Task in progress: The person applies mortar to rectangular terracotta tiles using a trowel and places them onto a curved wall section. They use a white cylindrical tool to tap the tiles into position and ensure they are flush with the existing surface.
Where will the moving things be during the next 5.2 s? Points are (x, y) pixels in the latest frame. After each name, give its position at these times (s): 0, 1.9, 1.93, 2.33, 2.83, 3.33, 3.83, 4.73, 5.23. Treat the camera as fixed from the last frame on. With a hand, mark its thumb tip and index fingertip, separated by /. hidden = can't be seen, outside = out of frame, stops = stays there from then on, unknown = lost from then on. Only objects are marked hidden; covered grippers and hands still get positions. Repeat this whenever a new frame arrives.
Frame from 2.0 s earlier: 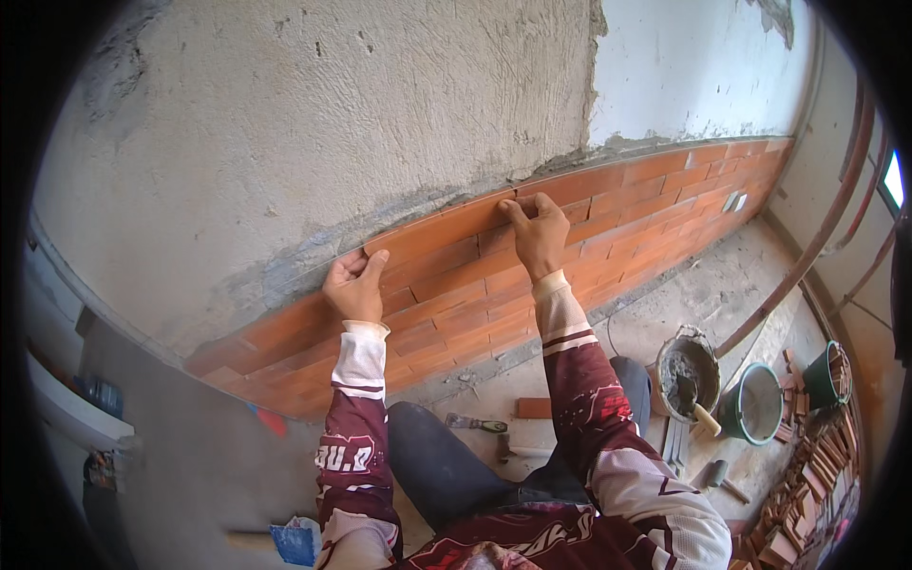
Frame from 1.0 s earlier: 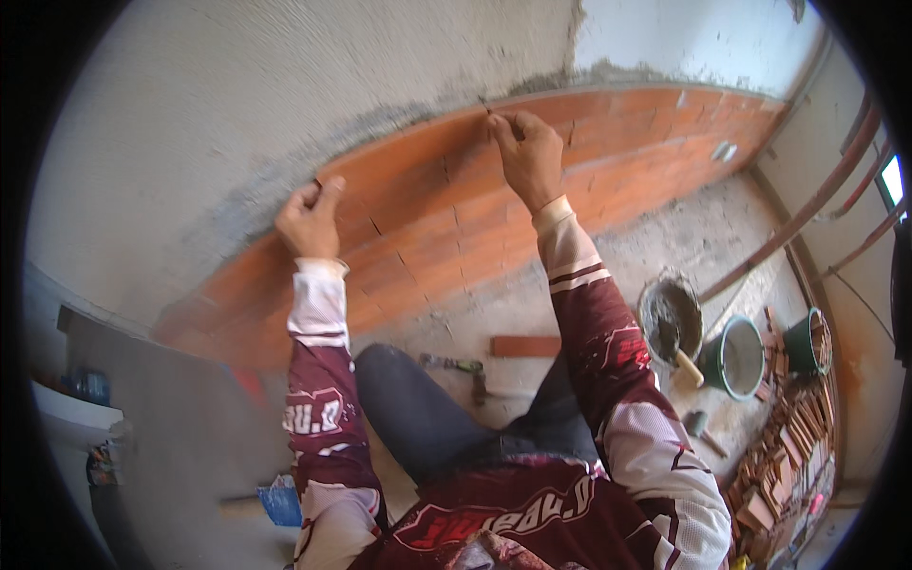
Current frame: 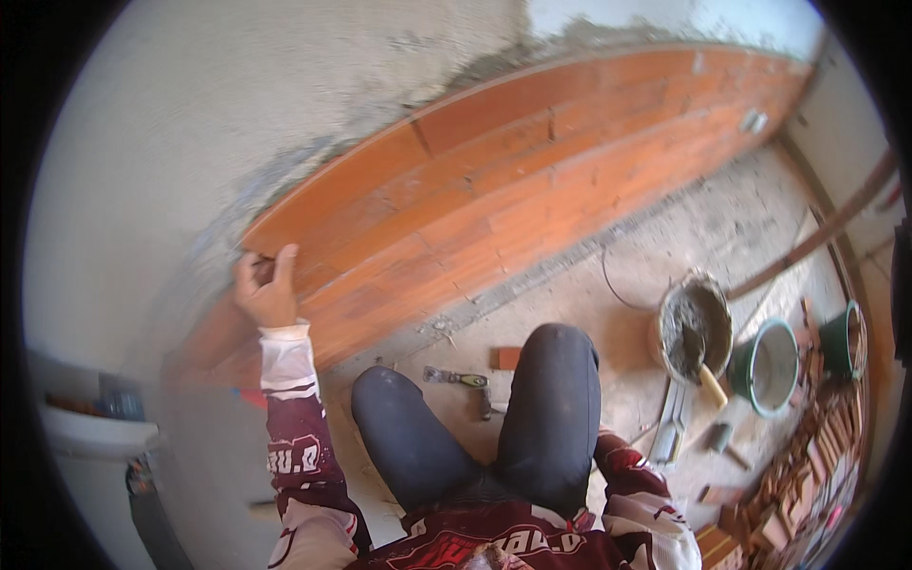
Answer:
terracotta tile: (331, 188) (347, 185) (347, 184) (341, 186) (340, 183) (343, 182) (344, 180) (338, 180) (349, 183)
white-handled hammer: (497, 406) (659, 436) (650, 430) (574, 436) (505, 361) (446, 298) (437, 270) (362, 293) (405, 283)
left hand: (287, 250)/(271, 251) (292, 233)/(277, 238) (290, 233)/(275, 238) (286, 233)/(276, 241) (287, 230)/(276, 238) (290, 226)/(283, 238) (293, 226)/(283, 243) (294, 223)/(284, 245) (308, 233)/(289, 241)
right hand: (572, 414)/(572, 403) (649, 409)/(635, 380) (628, 412)/(617, 383) (607, 419)/(580, 385) (539, 382)/(541, 341) (515, 352)/(527, 323) (483, 331)/(491, 307) (446, 347)/(447, 335) (452, 337)/(464, 321)

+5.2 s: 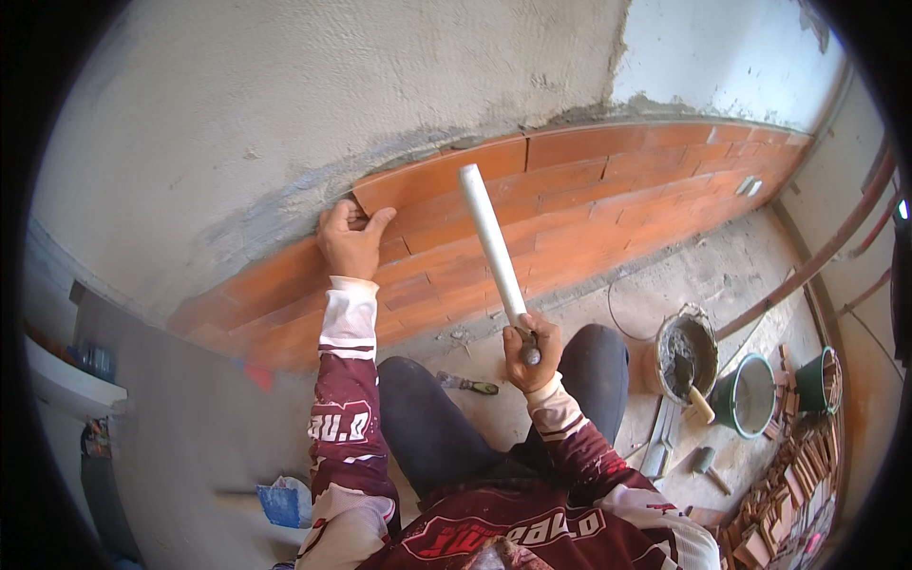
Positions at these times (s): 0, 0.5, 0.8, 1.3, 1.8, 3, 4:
terracotta tile: (437, 175) (427, 176) (425, 178) (416, 182) (415, 183) (424, 178) (478, 170)
white-handled hammer: (497, 258) (426, 274) (410, 271) (375, 279) (355, 258) (521, 260) (573, 255)
left hand: (389, 210)/(367, 213) (383, 212)/(365, 210) (388, 215)/(373, 213) (386, 219)/(373, 215) (386, 216)/(380, 215) (380, 201)/(369, 203) (412, 196)/(394, 190)
right hand: (504, 323)/(521, 307) (478, 349)/(481, 318) (466, 340)/(461, 307) (447, 337)/(429, 315) (407, 319)/(403, 309) (557, 337)/(565, 325) (582, 318)/(597, 306)

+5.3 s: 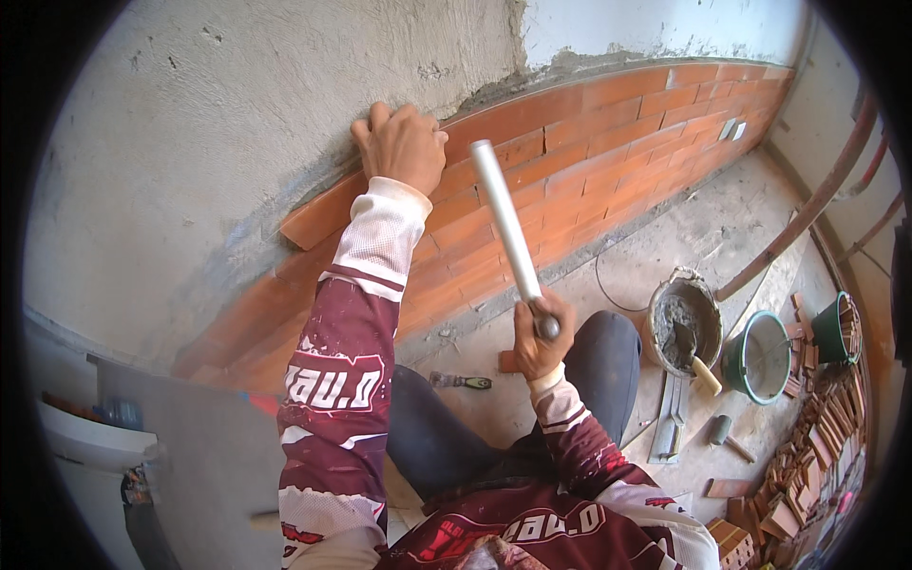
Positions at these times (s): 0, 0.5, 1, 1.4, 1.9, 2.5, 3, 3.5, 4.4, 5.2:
terracotta tile: (335, 208) (335, 208) (335, 208) (335, 208) (356, 191) (352, 199) (353, 199) (363, 190) (371, 186) (373, 187)
white-handled hammer: (512, 234) (519, 220) (528, 253) (545, 268) (488, 248) (439, 263) (430, 248) (451, 254) (466, 259) (543, 268)
left hand: (441, 135)/(431, 134) (439, 135)/(431, 138) (436, 137)/(432, 139) (409, 220)/(397, 212) (312, 252)/(301, 250) (325, 243)/(312, 248) (320, 234)/(313, 245) (330, 239)/(315, 247) stops
right hand: (521, 307)/(540, 302) (529, 290)/(548, 288) (536, 314)/(554, 310) (552, 325)/(569, 322) (511, 320)/(529, 312) (474, 336)/(493, 322) (464, 320)/(476, 313) (482, 326)/(496, 321) (491, 327)/(507, 318) (562, 328)/(579, 322)

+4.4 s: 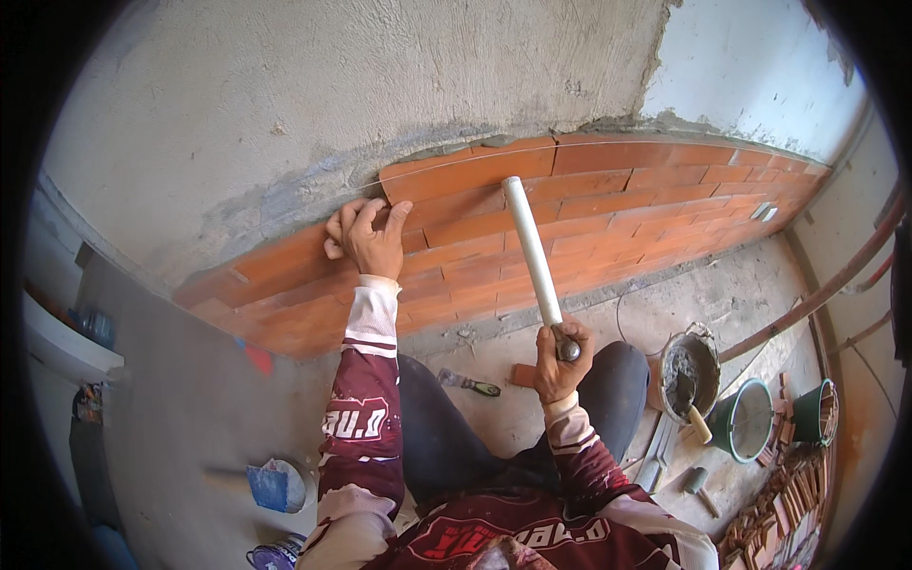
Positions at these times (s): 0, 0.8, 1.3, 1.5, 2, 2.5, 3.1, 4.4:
white-handled hammer: (537, 265) (599, 291) (612, 251) (601, 247) (659, 323) (620, 440) hidden hidden
terracotta tile: (524, 376) (524, 376) (524, 376) (524, 376) (524, 376) (524, 376) (524, 376) (544, 383)
left hand: (406, 209)/(385, 210) (405, 211)/(383, 208) (405, 211)/(384, 208) (406, 211)/(384, 209) (404, 213)/(384, 214) (407, 214)/(389, 218) (386, 209)/(367, 206) (420, 399)/(399, 377)
right hand: (544, 333)/(562, 328) (604, 348)/(619, 347) (630, 308)/(643, 308) (619, 303)/(631, 304) (670, 361)/(678, 361) (618, 458)/(619, 454) (578, 493)/(581, 475) (550, 401)/(554, 373)

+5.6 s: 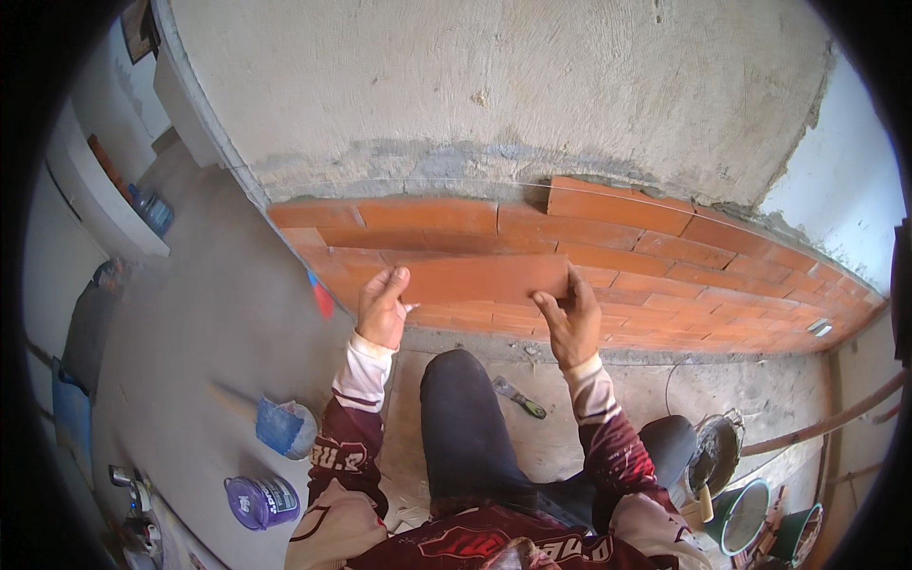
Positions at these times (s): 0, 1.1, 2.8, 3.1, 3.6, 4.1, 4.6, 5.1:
terracotta tile: (482, 278) (461, 193) (465, 190) (458, 188) (434, 208) (425, 317) (474, 361) (455, 374)
left hand: (403, 268)/(414, 266) (408, 212)/(385, 182) (409, 201)/(393, 195) (389, 187)/(384, 191) (355, 188)/(360, 185) (374, 277)/(378, 276) (457, 336)/(448, 335) (428, 356)/(425, 347)
right hand: (537, 296)/(563, 261) (517, 216)/(548, 196) (575, 307)/(585, 301) (630, 393)/(634, 390) (621, 405)/(625, 403) (677, 474)/(670, 476) (697, 495)/(674, 496) (699, 477)/(686, 483)

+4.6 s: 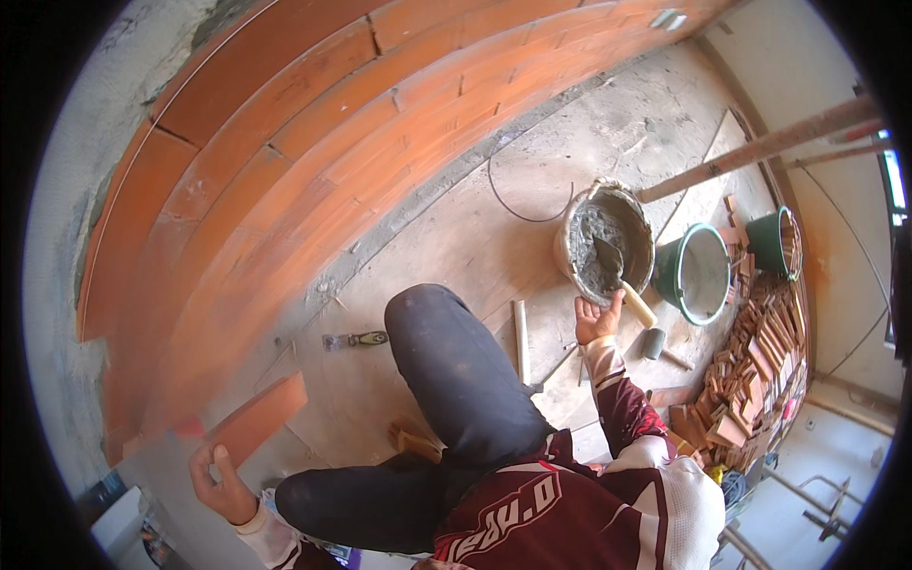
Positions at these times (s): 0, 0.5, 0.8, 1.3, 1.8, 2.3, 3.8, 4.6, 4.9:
terracotta tile: (256, 420) (256, 444) (227, 425) (233, 425) (249, 472) (317, 435) (224, 439) (222, 448) (222, 455)
mortar bucket: (606, 244) (605, 241) (596, 263) (524, 329) stops
wooden-handled trowel: (627, 291) (627, 291) (627, 291) (627, 291) (627, 291) (627, 291) (563, 348) (564, 329) (557, 337)
left hand: (216, 450)/(214, 451) (230, 466)/(221, 465) (217, 437)/(207, 433) (223, 428)/(213, 421) (251, 488)/(232, 485) (279, 465)/(294, 442) (214, 471)/(217, 464) (212, 479)/(216, 469) (213, 486)/(216, 476)
right hand: (623, 291)/(599, 294) (611, 268)/(603, 274) (595, 279)/(578, 287) (508, 379)/(534, 367) (310, 420)/(296, 414) (322, 448)/(318, 417) (557, 383)/(566, 380) (562, 367)/(571, 363) (558, 380)/(567, 370)

